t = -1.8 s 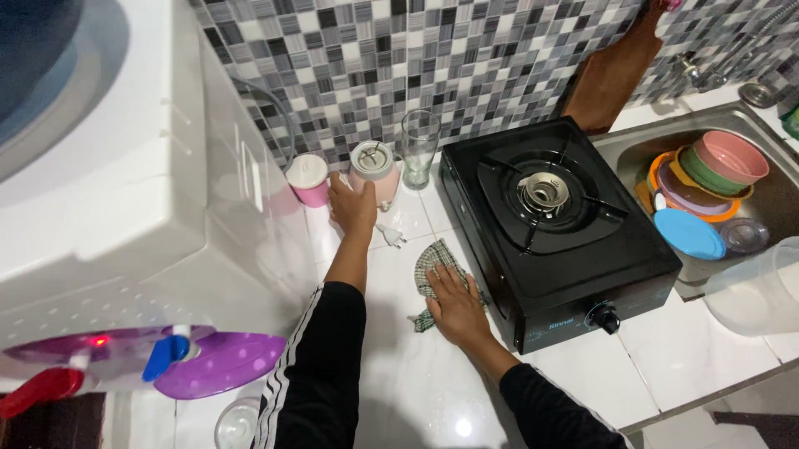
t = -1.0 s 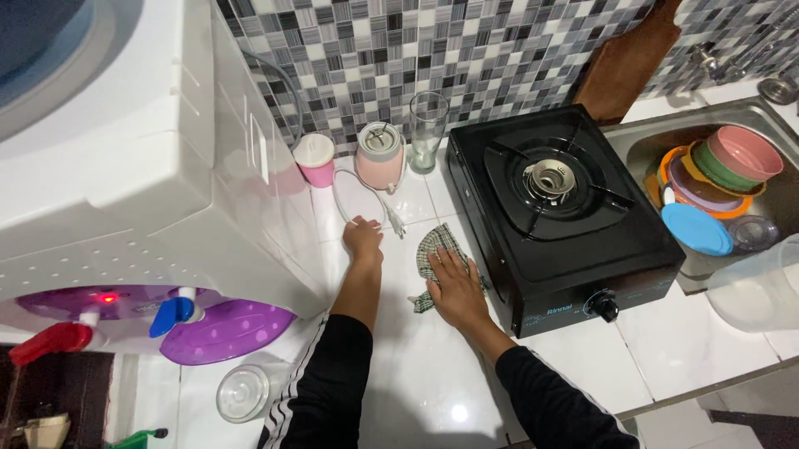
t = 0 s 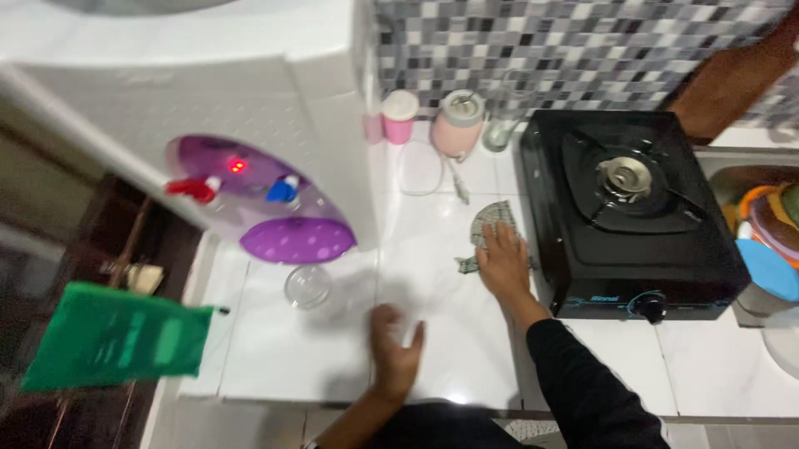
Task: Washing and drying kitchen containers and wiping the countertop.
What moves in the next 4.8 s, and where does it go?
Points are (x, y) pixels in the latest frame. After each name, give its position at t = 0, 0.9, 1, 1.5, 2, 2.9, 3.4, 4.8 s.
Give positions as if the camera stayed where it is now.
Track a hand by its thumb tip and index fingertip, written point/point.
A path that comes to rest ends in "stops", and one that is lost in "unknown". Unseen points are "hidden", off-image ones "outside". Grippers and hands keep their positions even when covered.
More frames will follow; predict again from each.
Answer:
green checkered cloth: (492, 234) (460, 253) (436, 264) (406, 219) (397, 175) (442, 256) (451, 282) (459, 286)
white blender power cord: (437, 167) (437, 167) (437, 167) (437, 167) (437, 167) (437, 167) (437, 167) (457, 130)
tall clear blender jar: (310, 287) (317, 297) (323, 296) (326, 303) (330, 298) (332, 302) hidden (321, 301)
left hand: (422, 324)/(401, 312) (352, 307)/(297, 294) (360, 307)/(306, 292) (358, 319)/(312, 297) (360, 311)/(318, 283) (334, 392)/(297, 362) unknown
right hand: (478, 250)/(486, 223) (446, 272)/(453, 243) (427, 279)/(431, 249) (400, 233)/(395, 211) (387, 185)/(390, 165) (429, 270)/(433, 251) (449, 274)/(452, 264) (472, 118)/(473, 125)

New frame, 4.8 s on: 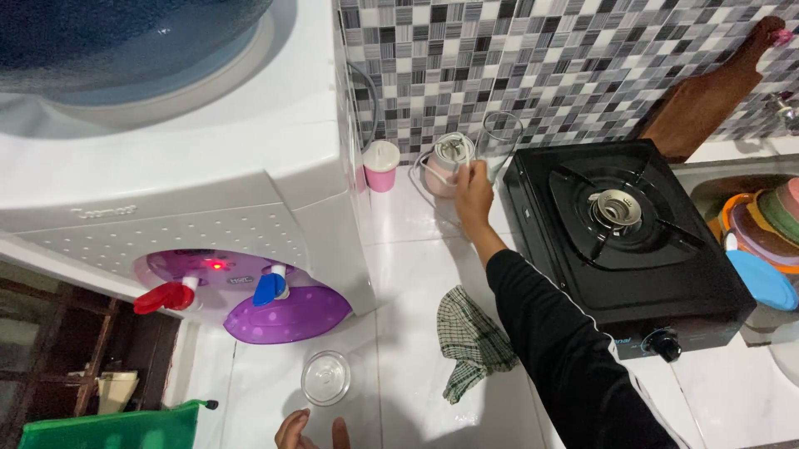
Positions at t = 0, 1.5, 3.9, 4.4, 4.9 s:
green checkered cloth: (472, 339) (472, 339) (427, 316) (395, 387) (428, 421)
white blender power cord: (447, 175) (455, 194) (443, 185) stops
tall clear blender jar: (326, 377) (326, 377) hidden hidden (308, 422)
right hand: (463, 165)/(465, 171) (470, 193)/(484, 192) (412, 322)/(405, 290) (384, 397)/(400, 356) outside/(410, 409)

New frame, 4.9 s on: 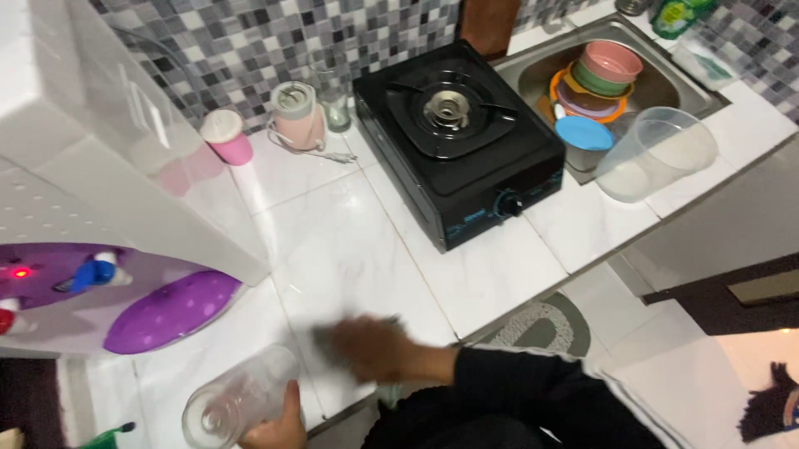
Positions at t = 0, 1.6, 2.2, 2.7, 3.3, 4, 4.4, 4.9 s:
green checkered cloth: (352, 347) (580, 216) (784, 94) (690, 169) (660, 80) (661, 73) (663, 112) (656, 86)
tall clear blender jar: (240, 397) (394, 274) stops
large translucent plastic container: (652, 155) (652, 155) (652, 155) (631, 117) (603, 114) (614, 128) (617, 130) (576, 94)
left hand: (299, 412)/(247, 412) (473, 311)/(447, 302) (681, 187)/(672, 154) (697, 125)/(694, 126) (649, 104)/(643, 98) (667, 107)/(659, 100) (628, 101)/(632, 98) (678, 90)/(659, 83)
right hand: (358, 382)/(337, 346) (583, 201)/(575, 194) outside/(794, 61) (674, 187)/(655, 170) (673, 98)/(662, 77) (656, 75)/(635, 66) (641, 83)/(629, 90) (665, 82)/(633, 83)

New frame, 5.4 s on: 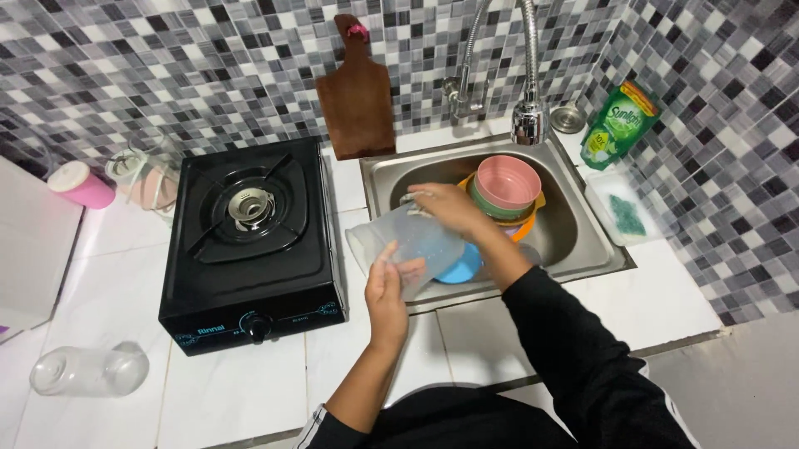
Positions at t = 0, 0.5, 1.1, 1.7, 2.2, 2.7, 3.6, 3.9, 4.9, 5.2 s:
green checkered cloth: (417, 207) (426, 230) (424, 236) (427, 230) (439, 219) (433, 242) (462, 227) (415, 277) (473, 386) (529, 397)
large translucent plastic container: (404, 249) (403, 248) (442, 291) (447, 287) (455, 287) (411, 248) (418, 247) (419, 249) (436, 297) (473, 319)
left hand: (389, 265)/(395, 245) (380, 251)/(388, 236) (401, 262)/(407, 261) (403, 243)/(400, 250) (408, 270)/(408, 284) (381, 250)/(391, 261) (372, 273)/(388, 274) (361, 275)/(372, 273) (397, 319)/(408, 319) (410, 357)/(444, 337)
right hand: (418, 197)/(414, 190) (427, 218)/(426, 193) (408, 218)/(425, 227) (419, 213)/(428, 228) (430, 194)/(437, 217) (407, 251)/(401, 219) (465, 226)/(459, 230) (396, 299)/(396, 268) (490, 339)/(459, 333) (569, 368)/(546, 360)

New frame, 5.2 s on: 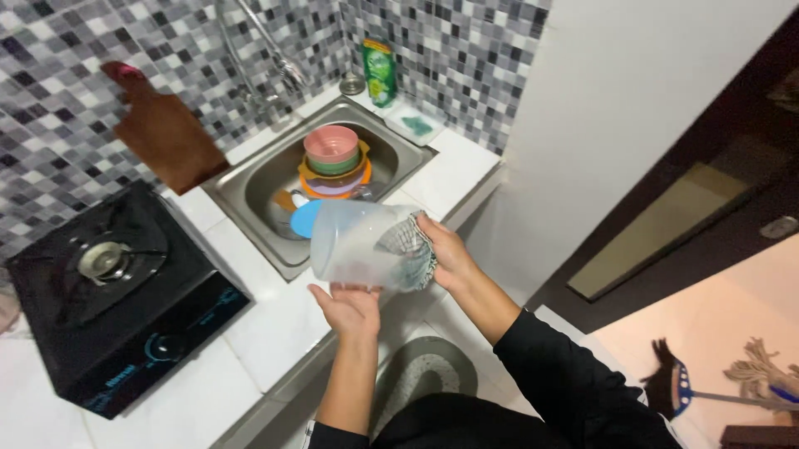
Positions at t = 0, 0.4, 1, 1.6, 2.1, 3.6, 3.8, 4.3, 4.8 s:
green checkered cloth: (409, 252) (438, 253) (399, 266) (356, 252) (322, 258) (291, 279) (299, 284) (262, 307) (274, 298)
large translucent plastic container: (368, 246) (400, 246) (382, 254) (374, 249) (348, 261) (326, 280) (324, 277) (309, 304) (328, 306)
left hand: (316, 276)/(338, 253) (371, 270)/(344, 276) (342, 279)/(353, 261) (346, 270)/(337, 252) (311, 278)/(316, 259) (270, 298)/(270, 266) (278, 298)/(280, 265) (244, 331)/(267, 289) (250, 326)/(261, 288)
right hand: (421, 216)/(406, 221) (444, 230)/(428, 231) (405, 269)/(391, 260) (372, 236)/(346, 235) (337, 268)/(319, 254) (289, 297)/(282, 279) (302, 271)/(283, 268) (255, 326)/(240, 302) (268, 315)/(261, 295)

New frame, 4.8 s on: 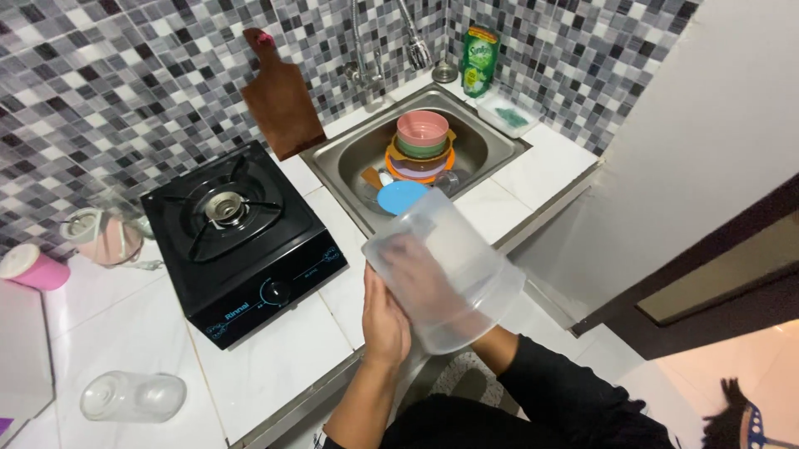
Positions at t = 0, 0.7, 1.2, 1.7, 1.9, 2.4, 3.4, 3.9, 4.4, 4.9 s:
green checkered cloth: (397, 256) (482, 266) (509, 289) (489, 277) (489, 281) (499, 259) (509, 254) (526, 243) (525, 238) (483, 256)
large translucent plastic container: (443, 271) (506, 282) (531, 295) (524, 278) (528, 279) (525, 272) (559, 258) (567, 235) (562, 244) (502, 264)
left hand: (379, 278)/(371, 248) (439, 281)/(426, 253) (474, 279)/(492, 269) (464, 259)/(486, 259) (467, 258)/(489, 254) (473, 262)/(486, 257) (520, 257)/(497, 220) (526, 253)/(490, 224) (535, 273)/(490, 239) (479, 280)/(433, 256)
right hand: (392, 270)/(383, 252) (499, 237)/(471, 242) (494, 271)/(484, 266) (507, 298)/(489, 282) (494, 295)/(492, 287) (505, 266)/(496, 255) (513, 261)/(503, 251) (530, 256)/(512, 240) (529, 262)/(509, 241) (501, 257)/(468, 252)

